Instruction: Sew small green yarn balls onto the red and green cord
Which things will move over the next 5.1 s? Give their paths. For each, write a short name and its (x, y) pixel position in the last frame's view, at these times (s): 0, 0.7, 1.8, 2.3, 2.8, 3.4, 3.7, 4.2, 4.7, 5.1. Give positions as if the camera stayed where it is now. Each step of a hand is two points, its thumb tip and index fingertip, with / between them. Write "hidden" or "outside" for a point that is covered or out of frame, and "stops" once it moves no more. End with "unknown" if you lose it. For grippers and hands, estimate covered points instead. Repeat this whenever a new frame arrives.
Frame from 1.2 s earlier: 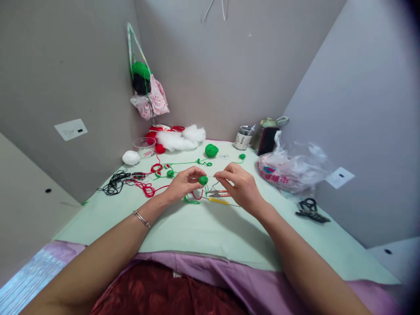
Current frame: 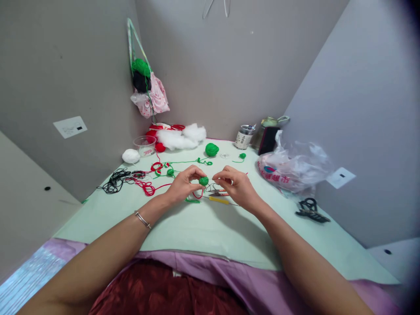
small green crocheted ball: (203, 181) (204, 183) (204, 184) (200, 181) (196, 175) (205, 177) (206, 177) (201, 172) (205, 177) (205, 181)
needle with dark thread: (212, 185) (212, 186) (209, 189) (216, 182) (234, 181) (211, 181) (217, 180) (215, 183) (210, 185) (218, 181)
left hand: (207, 187)/(205, 178) (207, 187)/(206, 180) (208, 188)/(205, 184) (201, 184)/(199, 180) (201, 181)/(200, 171) (208, 183)/(207, 172) (208, 182)/(206, 174) (202, 174)/(201, 169) (205, 180)/(208, 175) (211, 189)/(208, 179)
right hand: (217, 180)/(213, 182) (213, 181)/(211, 183) (210, 182)/(206, 183) (232, 170)/(231, 174) (264, 151)/(265, 152) (213, 178)/(211, 177) (218, 175)/(219, 180) (224, 179)/(226, 183) (211, 182)/(209, 183) (220, 174)/(220, 178)

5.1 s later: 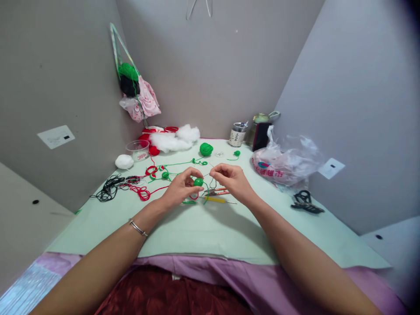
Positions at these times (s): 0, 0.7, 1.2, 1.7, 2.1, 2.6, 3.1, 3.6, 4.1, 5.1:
small green crocheted ball: (198, 182) (192, 169) (181, 162) (187, 164) (191, 169) (193, 171) (193, 171) (195, 171) (195, 171) (198, 177)
needle with dark thread: (211, 181) (198, 179) (216, 163) (200, 173) (198, 180) (198, 181) (198, 180) (199, 181) stops
left hand: (205, 189)/(201, 179) (195, 175)/(192, 166) (184, 164)/(181, 161) (187, 166)/(187, 161) (190, 170)/(188, 167) (192, 172)/(188, 169) (192, 172)/(189, 169) (194, 172)/(189, 170) (194, 173)/(193, 168) (201, 180)/(199, 175)
right hand: (212, 173)/(212, 177) (206, 182)/(199, 183) (245, 159)/(242, 160) (212, 176)/(209, 177) (204, 181)/(201, 183) (203, 182)/(200, 184) (202, 182)/(200, 184) (200, 181)/(200, 182) (201, 181)/(197, 179) (202, 180)/(202, 178)

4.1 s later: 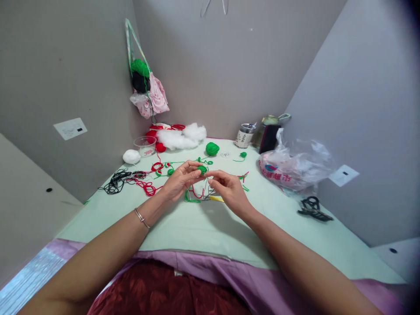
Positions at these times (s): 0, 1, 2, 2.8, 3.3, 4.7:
needle with dark thread: (207, 181) (208, 182) (221, 187) (212, 180) (209, 182) (209, 176)
left hand: (202, 172)/(201, 167) (208, 179)/(206, 174) (204, 177)/(203, 169) (208, 180)/(203, 174) (206, 179)/(208, 171) (204, 175)/(204, 168)
right hand: (209, 180)/(204, 178) (209, 179)/(209, 177) (229, 167)/(225, 162) (213, 175)/(210, 180) (208, 178)/(208, 182) (216, 177)/(214, 179)

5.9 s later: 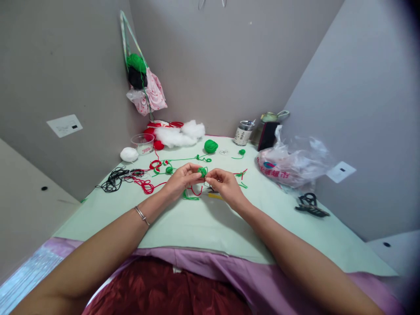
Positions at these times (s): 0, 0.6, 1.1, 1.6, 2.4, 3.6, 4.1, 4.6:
small green crocheted ball: (203, 172) (202, 174) (206, 180) (207, 182) (205, 175) stops
needle with dark thread: (206, 179) (207, 180) (210, 181) (235, 165) (213, 177) (210, 181) stops
left hand: (204, 174)/(202, 169) (205, 178)/(201, 171) (209, 184)/(206, 178) (209, 185)/(209, 179) (206, 181)/(207, 171) (205, 182)/(201, 172) stops
right hand: (206, 179)/(207, 180) (206, 177)/(210, 176) (209, 176)/(209, 179) (270, 138)/(272, 145) (218, 174)/(214, 177) (212, 179)/(211, 179) (208, 176)/(212, 179) (210, 176)/(212, 176)

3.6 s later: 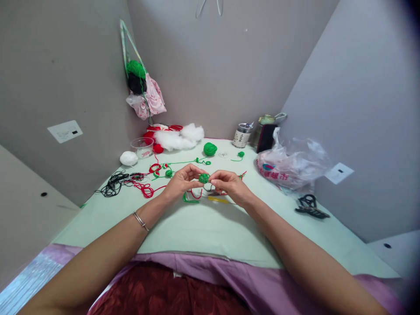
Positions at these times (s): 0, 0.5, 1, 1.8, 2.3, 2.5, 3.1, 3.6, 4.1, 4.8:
small green crocheted ball: (204, 179) (204, 178) (203, 178) (199, 175) (206, 175) (206, 176) (202, 174) (203, 176) (204, 180) (196, 179)
needle with dark thread: (209, 184) (209, 184) (209, 183) (225, 172) (218, 179) (215, 181) (211, 178) (209, 181) (210, 183) (218, 183)
left hand: (205, 185)/(201, 175) (207, 185)/(200, 176) (206, 183)/(201, 176) (203, 180)/(200, 170) (203, 179)/(209, 168) (203, 179)/(208, 169) (204, 180)/(203, 170) (204, 182)/(199, 172) (208, 188)/(200, 178) (201, 184)/(197, 178)
right hand: (211, 182)/(210, 183) (207, 179)/(212, 182) (210, 180)/(211, 179) (251, 151)/(249, 153) (224, 170)/(218, 169) (220, 172)/(214, 168) (219, 177)/(214, 179) (211, 180)/(210, 182) (210, 181)/(209, 180) (238, 166)/(237, 174)

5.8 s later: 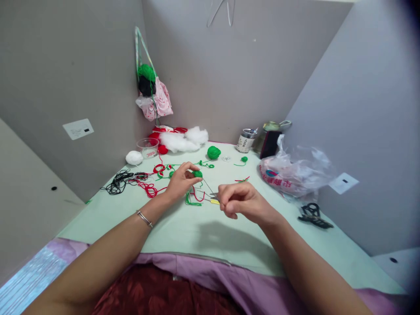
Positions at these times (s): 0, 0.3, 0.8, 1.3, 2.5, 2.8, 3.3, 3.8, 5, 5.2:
small green crocheted ball: (198, 174) (199, 169) (202, 174) (204, 176) (209, 186) (210, 188) (211, 190) (208, 177) (207, 186) (206, 181)
needle with dark thread: (210, 187) (208, 190) (208, 186) (208, 186) (222, 178) (232, 179) (234, 180) (225, 180) (214, 189) (216, 187)
left hand: (203, 179)/(198, 172) (202, 175)/(200, 165) (206, 180)/(201, 171) (208, 180)/(202, 175) (212, 190)/(212, 184) (212, 193)/(212, 187) (212, 196)/(214, 188) (206, 179)/(209, 172) (212, 190)/(204, 183) (213, 188)/(203, 179)
right hand: (225, 206)/(223, 206) (216, 198)/(214, 199) (209, 186)/(209, 189) (209, 185)/(209, 188) (233, 165)/(235, 168) (251, 157)/(255, 162) (253, 158)/(258, 161) (239, 166)/(234, 155) (216, 188)/(216, 189) (218, 181)/(218, 183)

